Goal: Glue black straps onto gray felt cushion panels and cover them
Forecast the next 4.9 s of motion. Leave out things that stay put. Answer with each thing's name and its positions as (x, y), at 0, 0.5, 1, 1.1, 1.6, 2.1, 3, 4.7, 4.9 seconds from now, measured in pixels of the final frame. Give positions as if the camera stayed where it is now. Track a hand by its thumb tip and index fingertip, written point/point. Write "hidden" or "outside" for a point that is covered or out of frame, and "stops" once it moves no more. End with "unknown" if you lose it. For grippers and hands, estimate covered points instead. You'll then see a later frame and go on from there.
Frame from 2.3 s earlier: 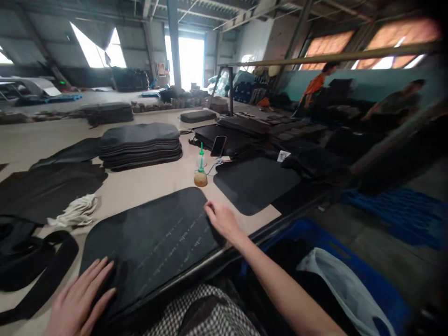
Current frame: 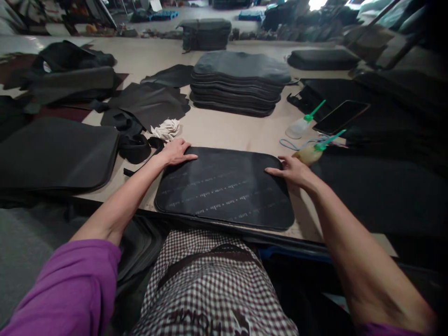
stack of black covered cushion panels: (224, 187) (222, 188) (226, 190) (226, 191) (228, 193) (248, 168) (236, 193) hidden (234, 133)
left hand: (197, 156)/(191, 148) (194, 164)/(190, 148) (182, 155)/(173, 146) (178, 159)/(170, 151) (179, 180)/(177, 177) (165, 177)/(158, 156) (164, 208)/(157, 194) unknown

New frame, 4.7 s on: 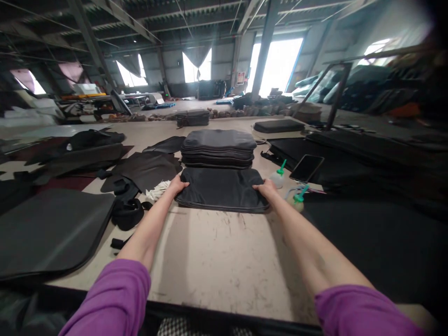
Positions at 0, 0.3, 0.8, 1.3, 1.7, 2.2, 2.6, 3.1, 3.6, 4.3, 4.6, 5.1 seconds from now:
amber glue bottle with green nozzle: (295, 203) (295, 203) (295, 203) (295, 203) (295, 203) (295, 203) (295, 203) (295, 203) (294, 208) (280, 213) (209, 240) (181, 255)
black fabric cover sheet: (50, 229) (50, 229) (50, 229) (31, 232) (31, 236) (98, 246) (154, 254) (228, 265) (219, 266) stops

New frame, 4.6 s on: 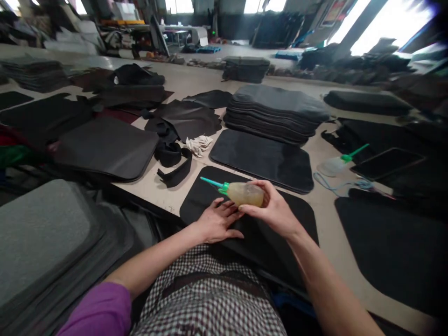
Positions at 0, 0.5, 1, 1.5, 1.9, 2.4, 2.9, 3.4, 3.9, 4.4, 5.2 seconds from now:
amber glue bottle with green nozzle: (245, 195) (214, 198) (216, 198) (216, 200) (211, 199) (211, 195) (222, 171) (277, 183) (363, 226) (411, 317) (278, 268)
left hand: (245, 236)/(245, 211) (239, 228)/(237, 202) (238, 233)/(237, 206) (237, 231)/(238, 203) (235, 226)/(236, 202) (236, 227)/(237, 203) (238, 230)/(240, 208) (239, 230)/(242, 210) (238, 230)/(245, 212) (237, 231)/(243, 213) (231, 211)/(239, 203)
right hand: (242, 206)/(249, 184) (209, 202)/(215, 185) (210, 202)/(217, 184) (207, 206)/(216, 186) (201, 202)/(211, 185) (202, 197)/(209, 184) (214, 170)/(223, 160) (272, 182)/(282, 172) (354, 224)/(377, 219) (413, 320)/(433, 309) (277, 274)/(290, 260)

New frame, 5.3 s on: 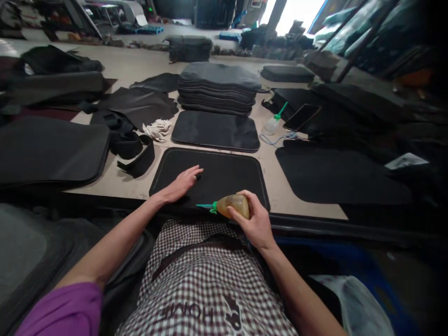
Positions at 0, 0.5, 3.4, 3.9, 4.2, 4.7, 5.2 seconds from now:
amber glue bottle with green nozzle: (233, 206) (187, 191) hidden hidden (275, 155) stops
gray felt cushion panel: (18, 241) (18, 241) outside outside (60, 279) (158, 224) (187, 217)
left hand: (196, 177)/(204, 171) (190, 159)/(200, 162) (19, 272)/(26, 276) unknown
right hand: (230, 208)/(237, 196) (178, 193)/(186, 180) unknown

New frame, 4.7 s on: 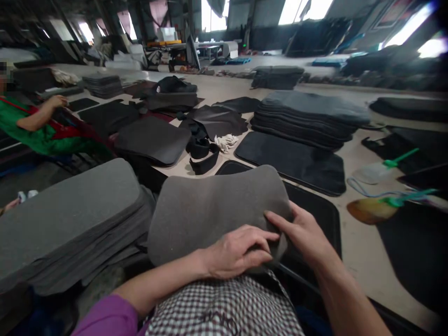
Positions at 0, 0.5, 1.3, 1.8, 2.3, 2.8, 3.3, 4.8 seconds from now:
gray felt cushion panel: (217, 215) (236, 223) (287, 201) (285, 199) (280, 198) stops
left hand: (265, 255)/(266, 252) (188, 217)/(189, 217) (229, 182)/(222, 170) (234, 180)/(233, 176) (231, 186)/(231, 178) (232, 185)/(230, 176) (231, 184)/(229, 176) (230, 186)/(232, 174)
right hand: (267, 210)/(264, 203) (273, 225)/(267, 213) (350, 240)/(369, 229) (337, 239)/(340, 231) (331, 238)/(335, 229) (334, 238)/(339, 230) (332, 238)/(336, 229) (328, 240)/(337, 225)

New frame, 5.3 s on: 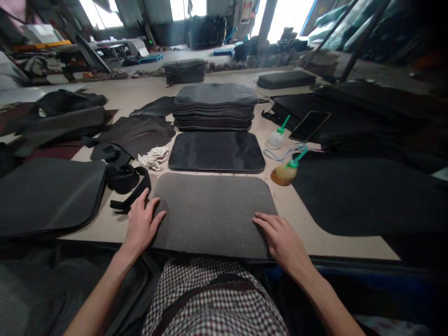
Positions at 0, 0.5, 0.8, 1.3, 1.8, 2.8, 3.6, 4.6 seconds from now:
left hand: (165, 212)/(163, 199) (184, 217)/(182, 197) (157, 205)/(157, 195) (167, 204)/(164, 196) (180, 208)/(177, 189) (184, 211)/(184, 192) stops
right hand: (270, 233)/(251, 220) (268, 232)/(252, 221) (268, 231)/(254, 220) (268, 231)/(254, 219) (269, 231)/(253, 220) (253, 200)/(245, 197) (240, 243)/(251, 215) (253, 201)/(272, 190)

